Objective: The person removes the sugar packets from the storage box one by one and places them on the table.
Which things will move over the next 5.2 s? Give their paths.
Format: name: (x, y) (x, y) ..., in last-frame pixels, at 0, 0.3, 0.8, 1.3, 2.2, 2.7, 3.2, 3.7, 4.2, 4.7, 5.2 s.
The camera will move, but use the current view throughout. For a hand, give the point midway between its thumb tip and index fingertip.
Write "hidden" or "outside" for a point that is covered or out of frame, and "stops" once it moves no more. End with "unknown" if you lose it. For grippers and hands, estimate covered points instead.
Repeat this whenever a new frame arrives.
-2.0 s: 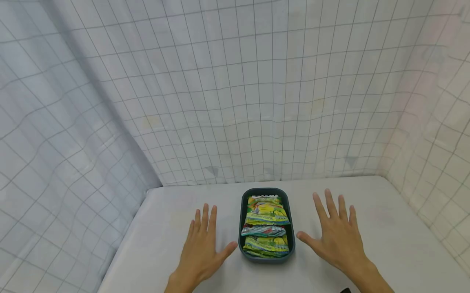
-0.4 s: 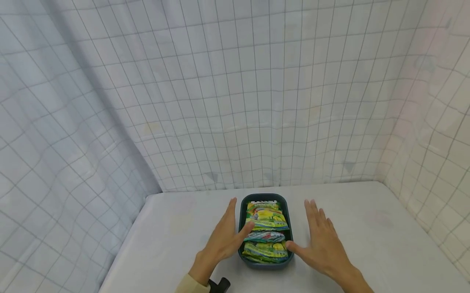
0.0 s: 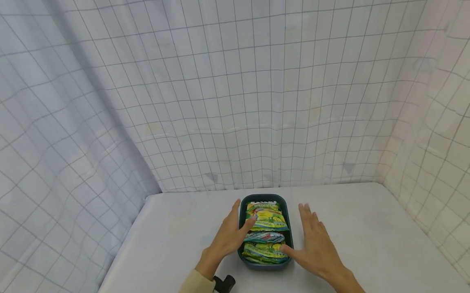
yellow-green Fox's candy packet: (265, 216) (265, 216) (265, 216) (265, 216) (268, 217) (267, 216) (267, 216) (267, 215) (266, 214) (263, 211) (254, 206)
left hand: (238, 206) (240, 207) (243, 208) (247, 211) (251, 210) (254, 210) (253, 210) (256, 211) (253, 210) (249, 208) (239, 204)
right hand: (282, 224) (278, 228) (273, 233) (270, 239) stops

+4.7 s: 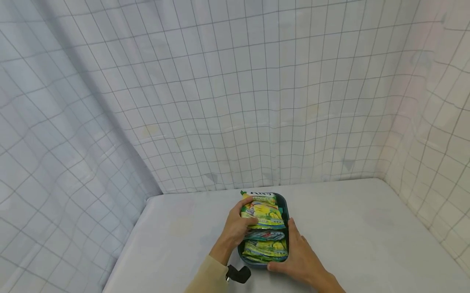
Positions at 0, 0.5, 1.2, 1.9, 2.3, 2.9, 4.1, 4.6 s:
yellow-green Fox's candy packet: (261, 211) (252, 206) (229, 203) (220, 211) (220, 217) (220, 223) (221, 226) (221, 227)
left hand: (248, 207) (238, 204) (215, 204) (204, 212) (205, 218) (205, 222) (206, 225) (201, 222)

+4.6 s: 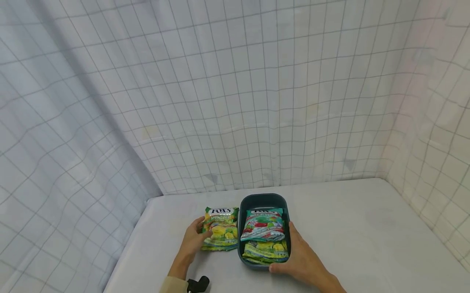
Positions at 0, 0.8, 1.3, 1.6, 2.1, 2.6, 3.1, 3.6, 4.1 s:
left hand: (201, 223) (202, 206) (212, 200) (217, 194) (227, 190) (238, 196) (242, 203) (244, 208) (248, 210)

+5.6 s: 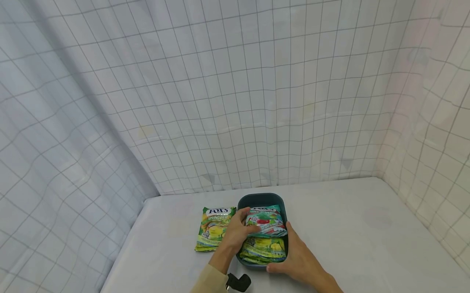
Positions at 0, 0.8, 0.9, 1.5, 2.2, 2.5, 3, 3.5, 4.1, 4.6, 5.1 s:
teal Fox's candy packet: (265, 221) (266, 221) (265, 220) (265, 219) (263, 219) (261, 219) (257, 217) (252, 213) (238, 210) (226, 208) (213, 208)
left hand: (247, 217) (251, 216) (251, 215) (249, 213) (246, 215) (244, 215) (239, 213) (234, 209) (220, 207) (208, 207) (192, 207)

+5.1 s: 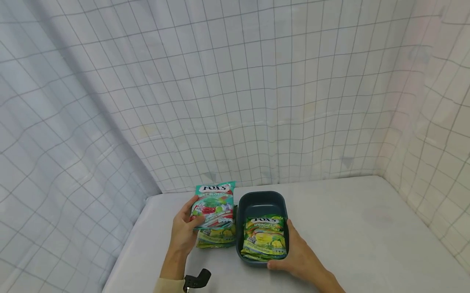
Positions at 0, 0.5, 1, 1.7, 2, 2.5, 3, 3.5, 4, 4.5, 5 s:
teal Fox's candy packet: (214, 206) (203, 206) (196, 207) (186, 211) (182, 217) (181, 219) (183, 226) (185, 229) stops
left hand: (194, 205) (183, 208) (175, 210) (164, 213) (161, 218) (161, 219) (164, 225) (165, 228) (168, 230) (168, 230) (163, 221)

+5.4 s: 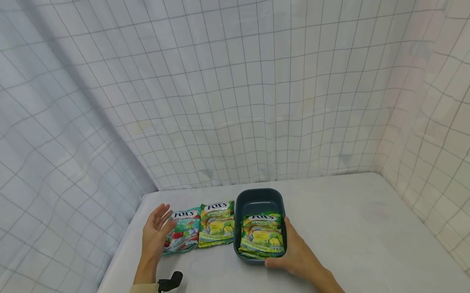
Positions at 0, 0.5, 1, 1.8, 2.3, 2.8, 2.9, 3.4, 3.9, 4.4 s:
left hand: (163, 211) (172, 208) (183, 205) (199, 204) (214, 206) (225, 209) (226, 209) (235, 217) (240, 220) (244, 221)

